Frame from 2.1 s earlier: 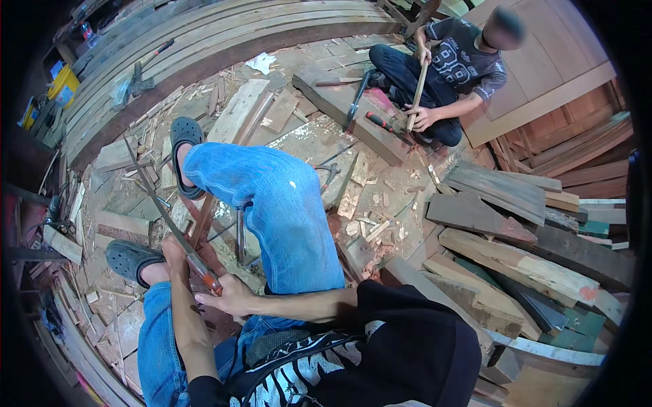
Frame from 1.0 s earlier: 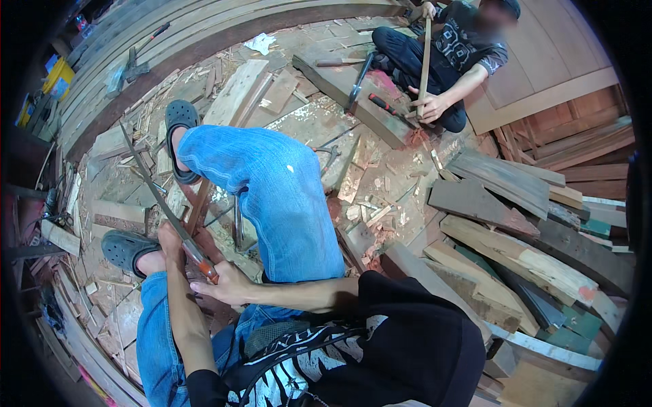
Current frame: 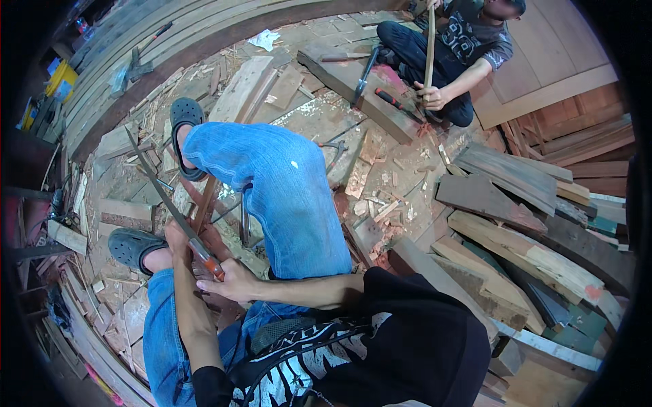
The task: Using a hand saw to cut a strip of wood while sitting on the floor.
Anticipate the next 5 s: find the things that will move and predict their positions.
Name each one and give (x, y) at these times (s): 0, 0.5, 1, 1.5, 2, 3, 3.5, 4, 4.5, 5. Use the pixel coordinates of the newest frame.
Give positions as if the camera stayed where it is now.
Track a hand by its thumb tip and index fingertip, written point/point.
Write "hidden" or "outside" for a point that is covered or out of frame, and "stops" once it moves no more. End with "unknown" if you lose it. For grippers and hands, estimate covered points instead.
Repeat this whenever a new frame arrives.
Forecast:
right hand: (202, 284)/(223, 283) (201, 287)/(225, 288) (203, 282)/(227, 283) (200, 282)/(224, 282) (202, 281)/(227, 281) (201, 286)/(227, 286) (203, 286)/(227, 284) (204, 285)/(230, 283) (204, 283)/(230, 283) (209, 273)/(230, 273)

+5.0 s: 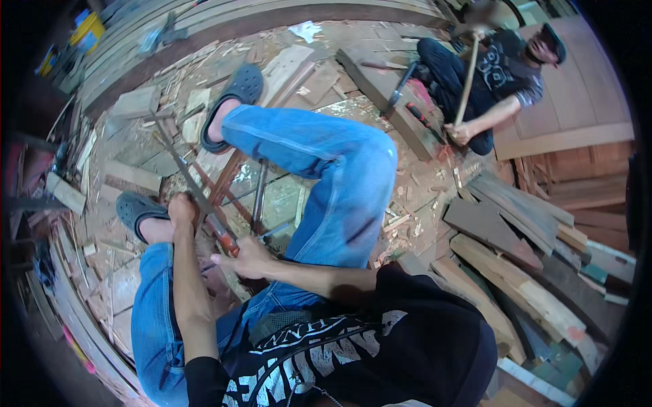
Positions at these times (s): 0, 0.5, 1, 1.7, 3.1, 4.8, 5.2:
hand saw with red-brown handle: (201, 200) (207, 189) (216, 176) (209, 183) (266, 184) (137, 314) (136, 248)
left hand: (191, 198)/(189, 198) (201, 198)/(198, 199) (198, 196)/(199, 196) (199, 195)/(201, 193) (194, 191)/(184, 184) (193, 210)/(191, 201) (194, 202)/(187, 195)
right hand: (217, 257)/(239, 259) (227, 230)/(247, 243) (247, 210)/(262, 233) (242, 212)/(260, 230) (292, 262)/(300, 269) (243, 357)/(268, 339) (224, 313)/(244, 303)

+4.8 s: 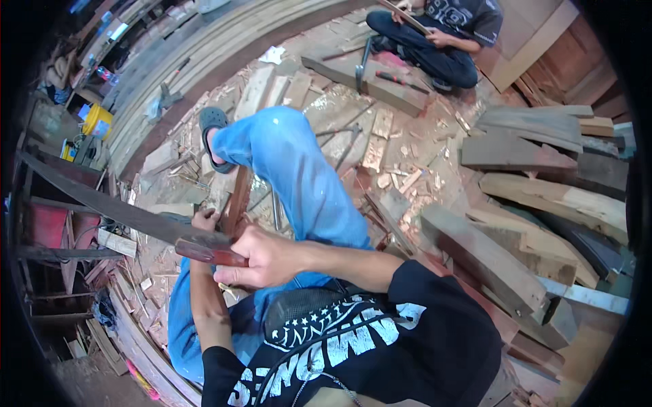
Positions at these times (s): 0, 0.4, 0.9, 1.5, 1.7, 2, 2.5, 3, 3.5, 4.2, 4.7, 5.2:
hand saw with red-brown handle: (148, 224) (160, 208) (233, 177) (231, 186) (228, 189) stops
left hand: (219, 212)/(219, 208) (223, 211)/(218, 208) (232, 207)/(229, 208) (232, 201)/(228, 207) stops
right hand: (226, 274)/(254, 266) (224, 252)/(246, 251) (259, 205)/(276, 212) (261, 199)/(278, 210) (258, 201)/(276, 211) (258, 202)/(277, 210) (254, 203)/(273, 212) (251, 202)/(267, 213) stops

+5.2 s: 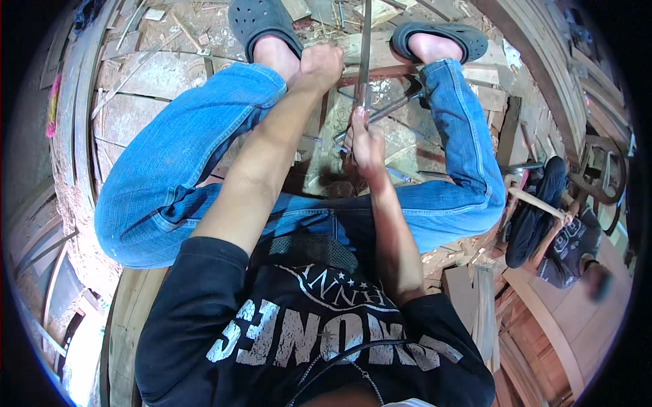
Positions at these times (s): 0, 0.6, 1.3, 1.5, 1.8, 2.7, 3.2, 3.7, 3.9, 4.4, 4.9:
hand saw with red-brown handle: (365, 61) (363, 60) (362, 51) (363, 48) (362, 48) (361, 56) (381, 60) (372, 62) stops
left hand: (338, 60)/(332, 58) (337, 58)/(330, 57) (324, 54)/(319, 56) (326, 51)/(319, 51) (318, 48)/(311, 48) (326, 60)/(318, 58) (338, 63)/(333, 60) stops
right hand: (358, 107)/(354, 134) (358, 107)/(354, 135) (331, 81)/(318, 102) (330, 82)/(318, 104) (326, 82)/(314, 99) (343, 103)/(332, 130) (377, 109)/(369, 137) (369, 110)/(364, 137) (370, 110)/(366, 138) stops

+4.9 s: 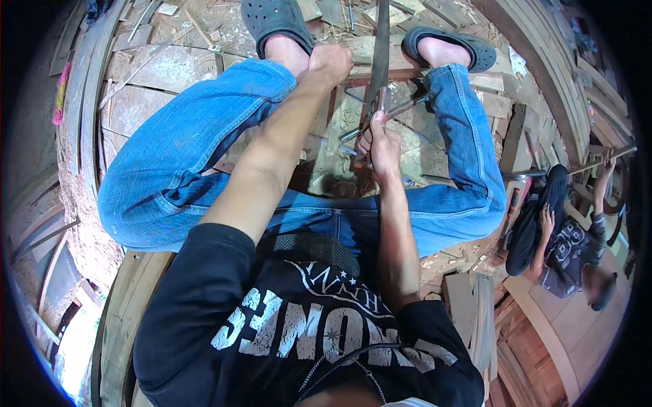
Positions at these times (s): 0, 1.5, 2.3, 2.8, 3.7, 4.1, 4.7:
hand saw with red-brown handle: (380, 63) (381, 71) (376, 69) (379, 71) (394, 73) (379, 76) (381, 70)
right hand: (380, 111)/(375, 141) (380, 117)/(375, 143) (372, 113)/(367, 143) (369, 108)/(362, 133) (378, 106)/(374, 132) (377, 108)/(367, 125) (374, 104)/(367, 128)

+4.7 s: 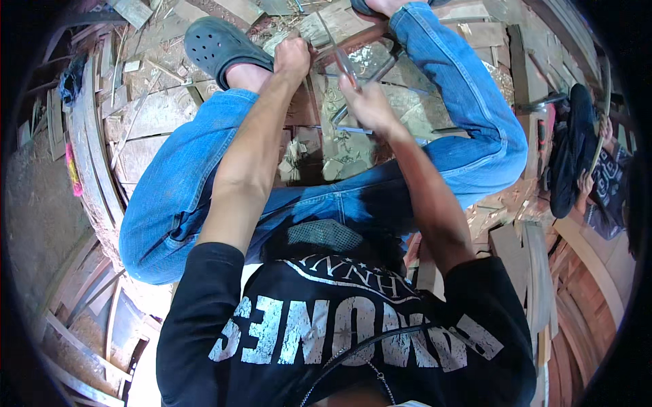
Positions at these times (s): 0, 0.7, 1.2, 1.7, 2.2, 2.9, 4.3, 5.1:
hand saw with red-brown handle: (332, 41) (331, 48) (333, 33) (325, 28) (325, 36) (332, 40) (330, 44) (332, 46)
right hand: (338, 78)/(344, 103) (332, 88)/(340, 111) (325, 67)/(330, 97) (328, 70)/(330, 95) (335, 78)/(336, 103) (339, 79)/(345, 107) (337, 81)/(340, 106) (340, 92)/(347, 123)

